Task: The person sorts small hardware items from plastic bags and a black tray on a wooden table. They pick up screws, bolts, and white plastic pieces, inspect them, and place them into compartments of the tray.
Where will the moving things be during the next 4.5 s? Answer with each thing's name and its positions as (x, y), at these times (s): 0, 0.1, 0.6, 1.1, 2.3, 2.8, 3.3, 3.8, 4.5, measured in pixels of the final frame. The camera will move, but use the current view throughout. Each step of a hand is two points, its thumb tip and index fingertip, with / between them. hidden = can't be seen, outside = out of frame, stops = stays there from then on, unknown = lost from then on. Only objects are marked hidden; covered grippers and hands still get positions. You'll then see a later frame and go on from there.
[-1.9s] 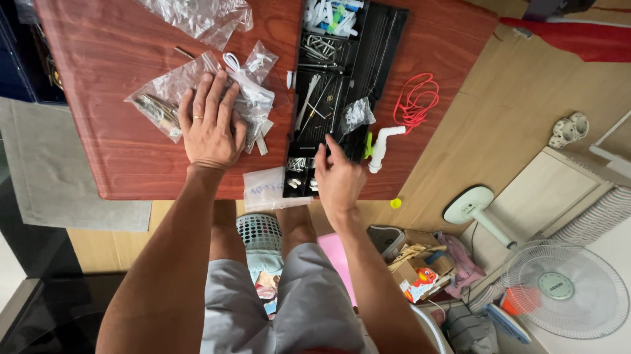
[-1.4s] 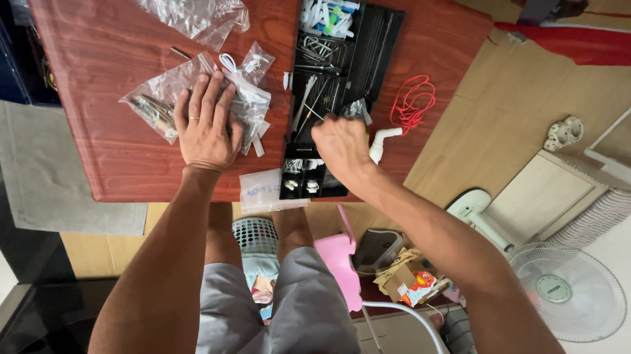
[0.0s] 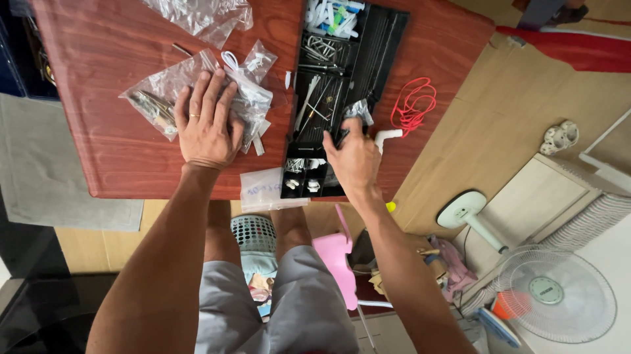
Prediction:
bundle of white zip ties: (306, 102) (306, 102) (306, 102) (306, 102) (303, 110) (302, 119) (303, 124) (298, 130) (294, 129)
left hand: (233, 115)/(232, 83) (233, 115)/(232, 83) (233, 115)/(232, 83) (234, 115)/(232, 83) (292, 112)/(296, 106) (293, 122)/(297, 115) (299, 134)/(299, 125) (294, 136)/(295, 127) (290, 140)/(290, 127)
right hand: (327, 134)/(346, 130) (327, 131)/(343, 131) (331, 131)/(341, 137) (329, 144)/(330, 145) (315, 173)/(319, 178) (310, 175)/(314, 178) (310, 177)/(310, 177) (305, 156)/(309, 146) (300, 157)/(300, 159)

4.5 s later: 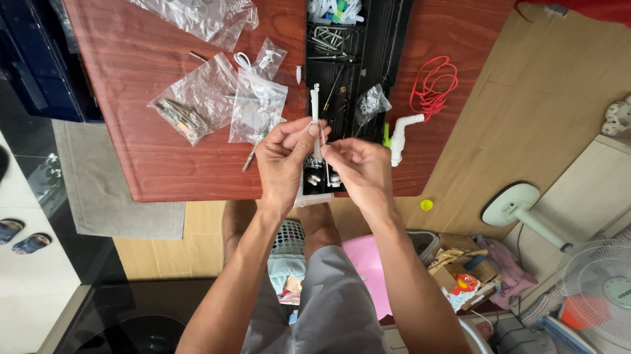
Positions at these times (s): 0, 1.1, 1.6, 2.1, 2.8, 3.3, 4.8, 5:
bundle of white zip ties: (315, 122) (321, 122) (320, 122) (320, 126) (327, 132) (306, 130) (324, 101) (324, 101)
black pen with gold trim: (331, 93) (331, 93) (331, 93) (331, 93) (331, 93) (331, 93) (343, 125) (340, 131)
left hand: (312, 132)/(312, 120) (315, 135)/(317, 121) (315, 135)/(316, 122) (314, 137)/(314, 123) (319, 142)/(319, 130) (303, 137)/(303, 126) (337, 150)/(334, 146) (337, 149)/(333, 146)
right hand: (324, 150)/(324, 151) (328, 152)/(322, 162) (323, 151)/(322, 154) (324, 139)/(323, 137) (336, 120)/(332, 123) (344, 98)/(342, 104) (340, 130)/(339, 134) (338, 128)/(339, 140)

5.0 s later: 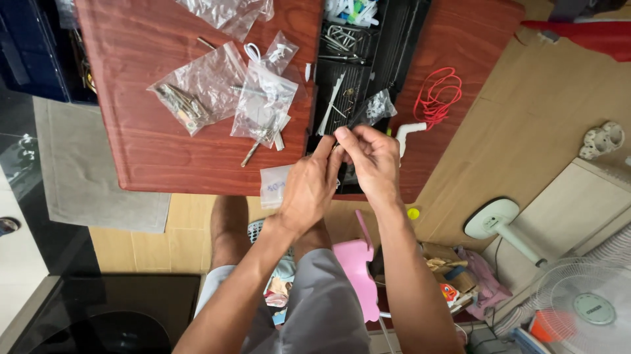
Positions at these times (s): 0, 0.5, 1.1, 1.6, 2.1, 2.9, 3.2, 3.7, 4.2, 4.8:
black pen with gold trim: (346, 134) (372, 118) (325, 166) (333, 164) (357, 141) (338, 157) (340, 157) (352, 141) (339, 128) (322, 111)
black pen cap: hidden (288, 169) (297, 144) (296, 144) (304, 157) hidden hidden hidden hidden hidden
left hand: (338, 152)/(334, 148) (274, 138)/(306, 137) (243, 123)/(302, 105) (244, 122)/(303, 106) (286, 129)/(331, 133) (309, 145)/(319, 143) (317, 140)/(319, 154) (324, 161)/(317, 143) (314, 159)/(309, 153) (304, 144)/(300, 139)
right hand: (341, 131)/(339, 143) (387, 104)/(373, 115) (319, 162)/(320, 161) (328, 158)/(330, 157) (350, 131)/(351, 136) (323, 157)/(319, 163) (326, 157)/(321, 162) (335, 146)/(334, 143) (318, 131)/(328, 123) (317, 145)/(318, 127)

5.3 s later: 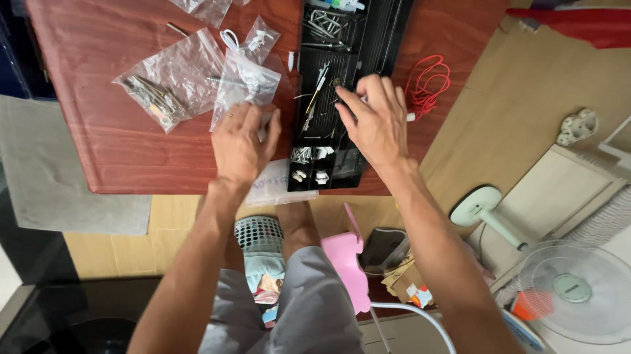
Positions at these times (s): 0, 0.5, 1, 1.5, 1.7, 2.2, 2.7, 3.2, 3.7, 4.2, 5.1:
white plastic piece: (322, 152) (322, 152) (322, 152) (322, 152) (322, 152) (322, 152) (322, 152) (322, 150) (327, 153) (328, 158) (315, 54)
right hand: (338, 107)/(340, 88) (328, 131)/(332, 130) (322, 132)/(323, 131) (344, 102)/(348, 99) (338, 114)/(344, 109) (317, 146)/(324, 147) (320, 159)/(331, 149) (317, 159)/(330, 149) (315, 160)/(325, 149) (317, 159)/(323, 158) (308, 105)/(320, 91)

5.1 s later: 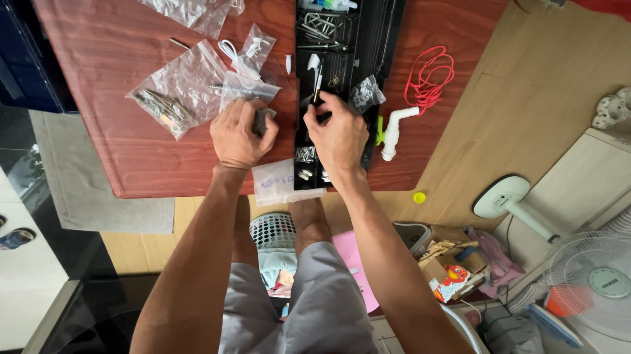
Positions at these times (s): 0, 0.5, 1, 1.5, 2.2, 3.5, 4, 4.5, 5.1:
right hand: (311, 107)/(322, 93) (302, 107)/(306, 100) (304, 112)/(308, 114) (324, 84)/(334, 74) (337, 137)/(340, 136) (323, 160)/(323, 157) (319, 158)/(322, 152) (322, 157)/(325, 155) (321, 156)/(324, 147)

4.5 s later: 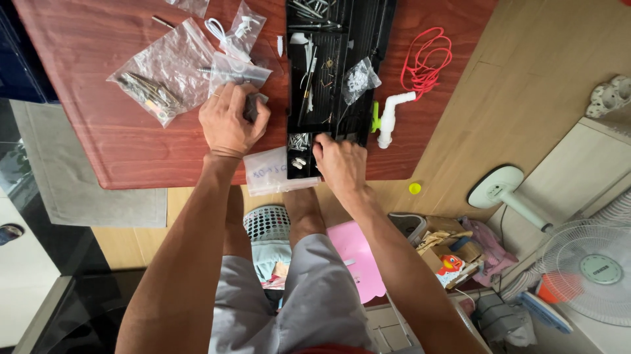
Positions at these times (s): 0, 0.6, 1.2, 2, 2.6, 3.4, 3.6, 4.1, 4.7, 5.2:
black pen with gold trim: (307, 89) (307, 89) (307, 89) (301, 97) (306, 93) (276, 86) stops
right hand: (317, 145)/(320, 143) (315, 144)/(319, 134) (332, 111)/(338, 107) (306, 91)/(306, 84) (328, 83)/(332, 89) (321, 151)/(333, 138) (318, 149)/(328, 136) (318, 155)/(326, 148) (318, 88)/(319, 81) (295, 55)/(301, 42)

